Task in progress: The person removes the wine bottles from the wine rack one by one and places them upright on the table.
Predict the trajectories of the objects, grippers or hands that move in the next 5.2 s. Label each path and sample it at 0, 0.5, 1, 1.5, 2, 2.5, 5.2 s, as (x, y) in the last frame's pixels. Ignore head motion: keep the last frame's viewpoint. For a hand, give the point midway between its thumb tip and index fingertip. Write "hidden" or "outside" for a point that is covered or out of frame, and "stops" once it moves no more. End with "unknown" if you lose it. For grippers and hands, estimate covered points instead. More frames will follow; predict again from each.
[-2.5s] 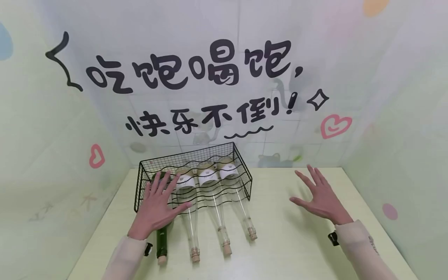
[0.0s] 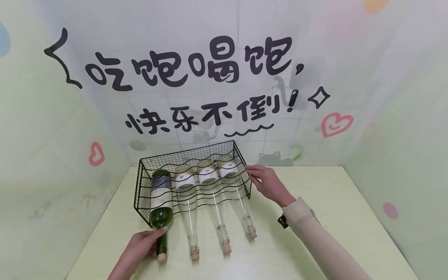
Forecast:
green wine bottle: (161, 207) (161, 207) (162, 207) (163, 213) (162, 222) (160, 229) hidden
left hand: (159, 231) (165, 228) (166, 230) (165, 237) (163, 249) (155, 261) unknown

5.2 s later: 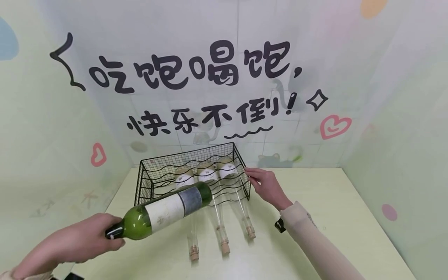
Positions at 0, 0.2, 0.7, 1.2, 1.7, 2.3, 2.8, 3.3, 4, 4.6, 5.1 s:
green wine bottle: hidden (166, 204) (185, 193) (208, 189) (229, 190) (243, 191) (246, 193) (252, 192) (265, 182) (286, 174) (305, 167)
right hand: (240, 175) (240, 176) (246, 168) (249, 166) (240, 179) (236, 190) (238, 194) (247, 192) (261, 187) (277, 179) (293, 172)

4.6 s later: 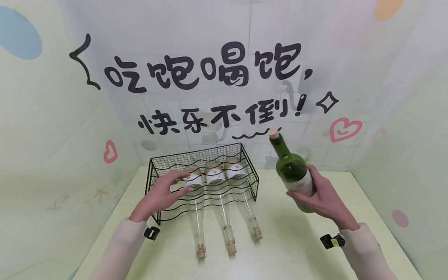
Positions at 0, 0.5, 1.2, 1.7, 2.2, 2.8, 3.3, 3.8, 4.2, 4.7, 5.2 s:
green wine bottle: (295, 175) (315, 168) (341, 162) (348, 158) (347, 161) (348, 167) (347, 170) stops
left hand: (185, 182) (177, 197) (175, 202) (175, 202) (175, 201) (175, 201) (175, 201) (175, 201) (175, 202) (177, 201) (184, 204)
right hand: (286, 180) (302, 174) (327, 167) (335, 160) (337, 160) (337, 166) (337, 169) stops

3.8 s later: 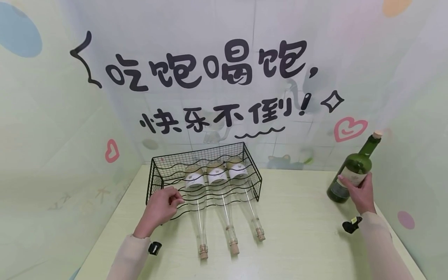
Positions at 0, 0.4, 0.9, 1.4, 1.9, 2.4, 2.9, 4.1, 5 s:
clear glass wine bottle with cork: (197, 205) (197, 205) (197, 205) (197, 205) (197, 205) (197, 205) (198, 204) (200, 213) (206, 224)
left hand: (177, 202) (177, 202) (179, 202) (187, 205) (197, 228) (195, 233) (195, 234) (199, 251) (209, 267)

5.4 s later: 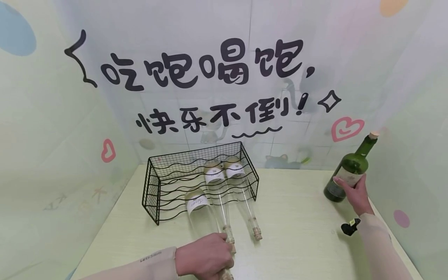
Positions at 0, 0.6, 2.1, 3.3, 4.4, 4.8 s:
clear glass wine bottle with cork: (206, 226) (209, 226) (207, 184) (214, 176) (231, 185) (244, 187)
left hand: (213, 270) (212, 256) (198, 161) (187, 145) (207, 153) (220, 155)
right hand: (337, 171) (337, 172) (338, 172) (352, 172) (319, 170) (290, 171)

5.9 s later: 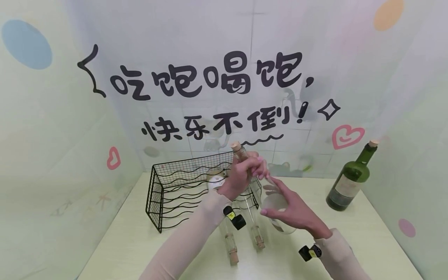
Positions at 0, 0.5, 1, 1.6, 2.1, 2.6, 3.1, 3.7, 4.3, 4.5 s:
clear glass wine bottle with cork: (267, 194) (268, 196) (273, 195) (287, 189) (305, 183) (331, 178) (355, 177) (382, 183) (388, 192) (385, 194)
left hand: (249, 165) (252, 168) (262, 164) (248, 162) (227, 170) (212, 190) (203, 204) stops
right hand: (258, 192) (256, 200) (261, 199) (274, 193) (291, 187) (314, 182) (339, 181) (367, 184) (375, 190) (373, 190)

